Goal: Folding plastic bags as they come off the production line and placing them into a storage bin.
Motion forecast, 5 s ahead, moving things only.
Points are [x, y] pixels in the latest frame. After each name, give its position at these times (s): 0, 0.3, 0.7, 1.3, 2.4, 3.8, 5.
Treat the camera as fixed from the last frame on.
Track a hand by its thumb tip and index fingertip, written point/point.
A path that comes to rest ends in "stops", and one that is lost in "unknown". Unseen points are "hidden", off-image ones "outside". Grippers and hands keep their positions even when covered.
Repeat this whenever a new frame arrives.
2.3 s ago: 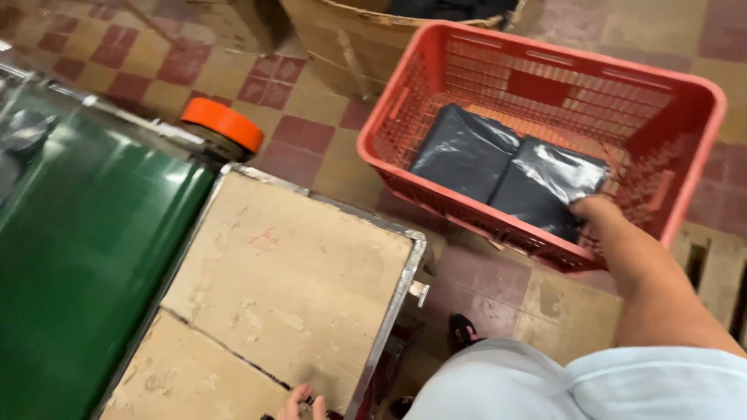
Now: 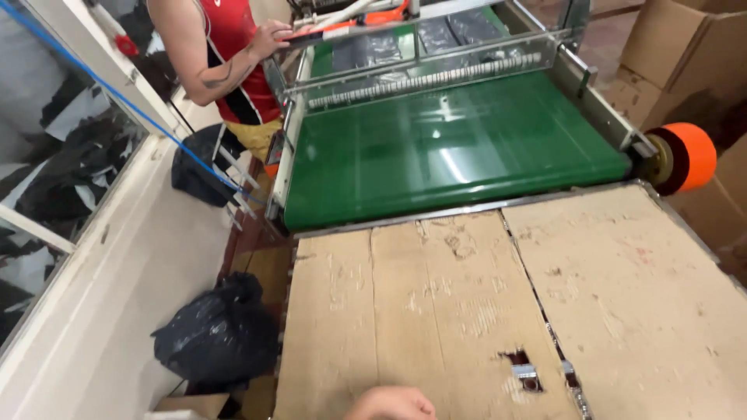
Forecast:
black plastic bag: [366, 55] [366, 55] [366, 55] [366, 55] [350, 364] [388, 306] [399, 363]
left hand: [429, 413]/outside [415, 306]/[416, 311] [387, 241]/[388, 245] [366, 212]/[375, 222] [323, 400]/[310, 362] [398, 305]/[394, 301] [382, 382]/[362, 344]

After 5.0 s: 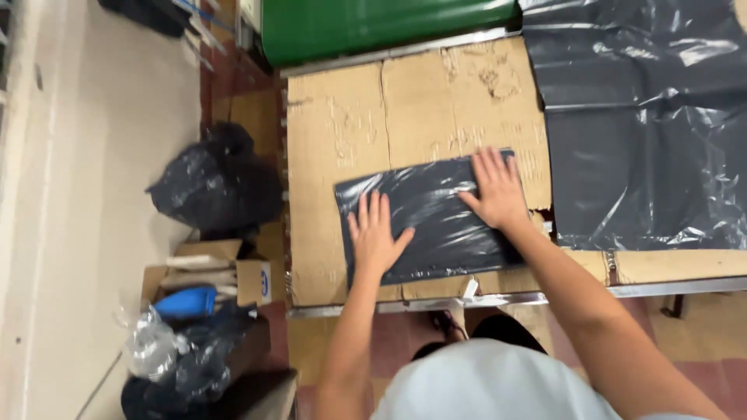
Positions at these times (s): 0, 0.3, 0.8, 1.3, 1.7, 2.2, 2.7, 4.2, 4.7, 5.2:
black plastic bag: [430, 218] [438, 219] [444, 229] [427, 231] stops
black plastic bag: [642, 123] [642, 123] [642, 123] [615, 111] [639, 86] [660, 88] [711, 168] [618, 133] [617, 139] [629, 182]
left hand: [411, 237]/[386, 200] [386, 293]/[380, 284] [384, 232]/[381, 225] [564, 236]/[559, 206] [653, 245]/[643, 197] [614, 210]/[623, 192] outside [731, 158]/[717, 121] [671, 95]/[673, 93] [531, 127]/[554, 134]
right hand: [456, 195]/[472, 155] [421, 301]/[417, 257] [492, 252]/[488, 249] outside outside outside outside [698, 42]/[737, 26] [703, 12]/[711, 6] outside

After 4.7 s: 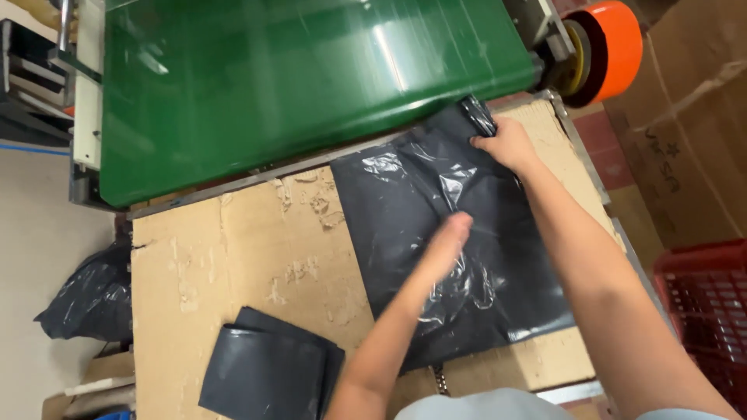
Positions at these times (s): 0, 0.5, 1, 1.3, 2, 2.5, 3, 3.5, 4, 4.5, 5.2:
black plastic bag: [271, 367] [271, 367] [271, 367] [271, 367] [271, 367] [271, 367] [271, 367] [276, 364] [261, 380] hidden hidden
black plastic bag: [455, 239] [470, 292] [478, 300] [473, 296] [488, 322] [529, 322] [561, 366] [476, 355] outside [251, 387] [262, 382]
left hand: [458, 225]/[469, 216] [353, 256]/[376, 260] [464, 274]/[451, 245] [432, 299]/[398, 271] [482, 399]/[470, 393] [470, 303]/[450, 309] [510, 376]/[501, 383] [208, 377]/[190, 376] [187, 399]/[195, 377] [201, 383]/[188, 376] [248, 332]/[229, 317]
right hand: [474, 146]/[484, 136] [566, 301]/[557, 296] [445, 273]/[450, 239] [512, 258]/[525, 222] [487, 414]/[475, 388] [560, 363]/[554, 358] [587, 349]/[601, 327] [515, 357]/[519, 343] outside/[371, 405] [295, 394]/[307, 370] outside/[252, 416]

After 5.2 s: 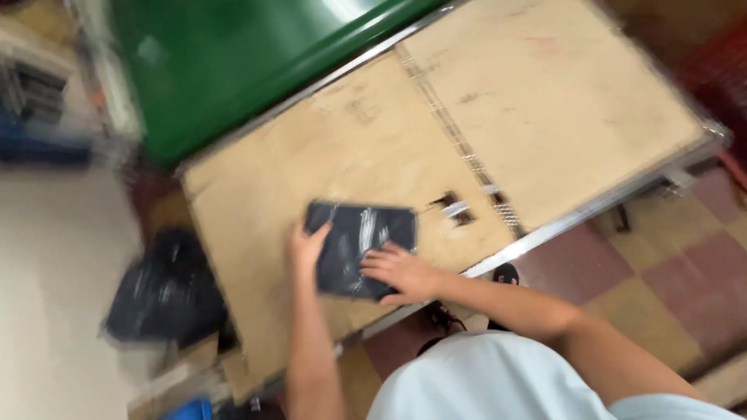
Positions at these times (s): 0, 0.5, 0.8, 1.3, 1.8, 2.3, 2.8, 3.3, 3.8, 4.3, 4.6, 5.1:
black plastic bag: [360, 249] [513, 232] outside outside outside hidden hidden hidden hidden hidden hidden hidden
left hand: [330, 222]/[307, 218] [476, 214]/[469, 211] [552, 196]/[545, 176] [639, 175]/[626, 164] [661, 165]/[653, 156] [613, 212]/[600, 211] [413, 333]/[409, 330] [382, 335]/[379, 333] [327, 252]/[329, 258] [331, 248]/[333, 257] [330, 229]/[332, 233] [295, 137]/[296, 139]
right hand: [381, 300]/[363, 266] [528, 221]/[521, 190] outside outside outside outside [485, 200]/[491, 168] [461, 212]/[475, 172] [462, 210]/[473, 172] [469, 210]/[471, 178] [470, 179]/[474, 170] [440, 61]/[435, 65]

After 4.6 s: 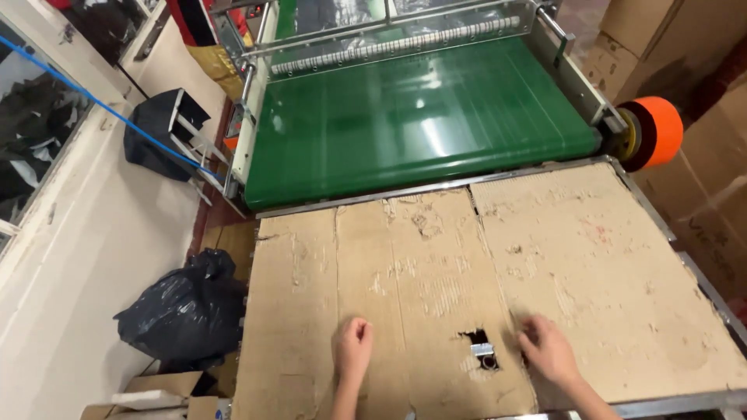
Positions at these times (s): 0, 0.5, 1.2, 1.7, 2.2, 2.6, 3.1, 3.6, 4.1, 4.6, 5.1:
black plastic bag: [336, 18] [336, 18] [336, 18] [338, 169] [345, 324] [344, 333] [356, 300] [361, 298] [365, 300] [383, 346] [371, 351]
black plastic bag: [449, 9] [449, 9] [449, 9] [511, 145] [548, 250] stops
left hand: [367, 325]/[367, 329] [367, 231]/[366, 231] [351, 194]/[357, 200] [332, 246]/[331, 255] outside [286, 323]/[271, 296] [300, 408]/[293, 416] [296, 388]/[294, 397] [357, 293]/[346, 288] [280, 313]/[304, 311] [372, 340]/[356, 311]
right hand: [515, 332]/[521, 325] [515, 218]/[509, 219] [505, 175]/[499, 180] [540, 237]/[543, 243] [457, 399]/[467, 350] [468, 356]/[454, 341] [442, 326]/[445, 329] [438, 292]/[444, 283] [385, 229]/[386, 204] [444, 348]/[437, 343] [356, 345]/[361, 308]

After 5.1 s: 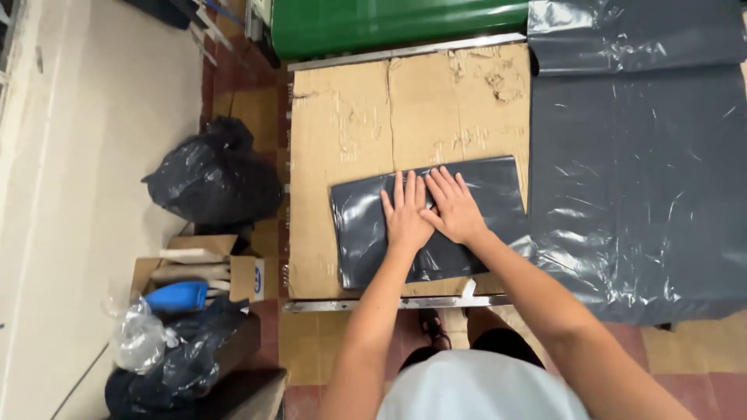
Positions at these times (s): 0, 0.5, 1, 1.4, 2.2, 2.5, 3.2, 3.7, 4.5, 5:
black plastic bag: [640, 157] [640, 157] [640, 157] [640, 157] [657, 176] [691, 176] [702, 200] [630, 175] [654, 197] [636, 216]
left hand: [437, 210]/[419, 179] [378, 290]/[372, 284] [370, 214]/[375, 219] [401, 242]/[390, 236] [601, 324]/[611, 283] [586, 304]/[605, 299] [632, 157]/[641, 149] [550, 108]/[538, 112] [547, 125]/[594, 127] [552, 179]/[529, 164]
right hand: [421, 214]/[428, 175] [411, 296]/[408, 254] [472, 247]/[464, 248] [582, 323]/[562, 326] outside outside outside [739, 86]/[742, 65] outside outside

